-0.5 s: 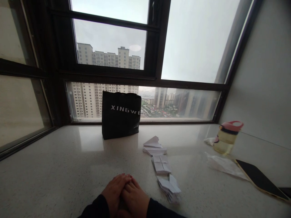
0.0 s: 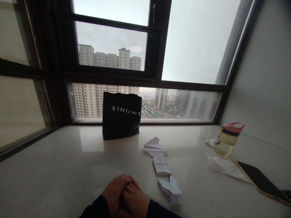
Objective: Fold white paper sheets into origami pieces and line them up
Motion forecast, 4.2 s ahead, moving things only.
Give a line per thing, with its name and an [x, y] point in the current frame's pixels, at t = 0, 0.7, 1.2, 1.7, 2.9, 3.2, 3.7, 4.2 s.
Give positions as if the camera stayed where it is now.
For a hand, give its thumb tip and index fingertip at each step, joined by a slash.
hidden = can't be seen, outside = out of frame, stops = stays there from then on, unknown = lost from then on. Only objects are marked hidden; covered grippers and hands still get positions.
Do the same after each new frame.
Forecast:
left hand: [124, 196]/[132, 183] [125, 195]/[132, 183] [124, 195]/[131, 182] [109, 185]/[119, 170] [110, 187]/[120, 172] stops

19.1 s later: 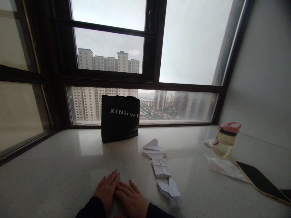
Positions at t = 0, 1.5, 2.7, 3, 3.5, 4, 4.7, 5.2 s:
pile of white origami pieces: [161, 168] [161, 168] [142, 179] [132, 178] [133, 189] [137, 187] [130, 181] [136, 191]
left hand: [109, 191]/[119, 176] [108, 192]/[119, 175] [129, 194]/[125, 171] [125, 192]/[127, 174] [111, 172]/[115, 164] [127, 199]/[125, 171] [124, 202]/[122, 164] outside/[127, 177]
right hand: outside/[111, 194] [136, 161]/[135, 156] [157, 193]/[160, 167] [141, 185]/[135, 167] [145, 168]/[142, 158] [162, 209]/[155, 178] [147, 176]/[136, 172] [142, 171]/[146, 160]

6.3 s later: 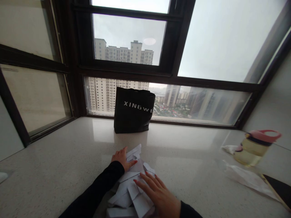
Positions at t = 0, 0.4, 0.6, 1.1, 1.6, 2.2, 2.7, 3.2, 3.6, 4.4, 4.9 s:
pile of white origami pieces: [132, 185] [131, 184] [139, 181] [141, 178] [137, 175] [137, 181] [132, 178] [124, 171] [94, 162] [92, 165] [92, 165]
left hand: [135, 162]/[128, 149] [130, 151]/[133, 146] [132, 187]/[136, 165] [132, 192]/[138, 166] [106, 168]/[112, 165] [127, 189]/[128, 172] [142, 211]/[144, 188] [150, 191]/[150, 170] [116, 172]/[117, 159] [139, 186]/[139, 169] [139, 185]/[139, 169]
right hand: outside/[136, 182] [148, 199]/[137, 175] [160, 184]/[148, 173] [142, 187]/[142, 161] [153, 188]/[144, 188] [163, 201]/[155, 181] [155, 175]/[151, 162] [157, 175]/[149, 162] [156, 178]/[147, 166] [147, 177]/[141, 166] [147, 177]/[141, 167]

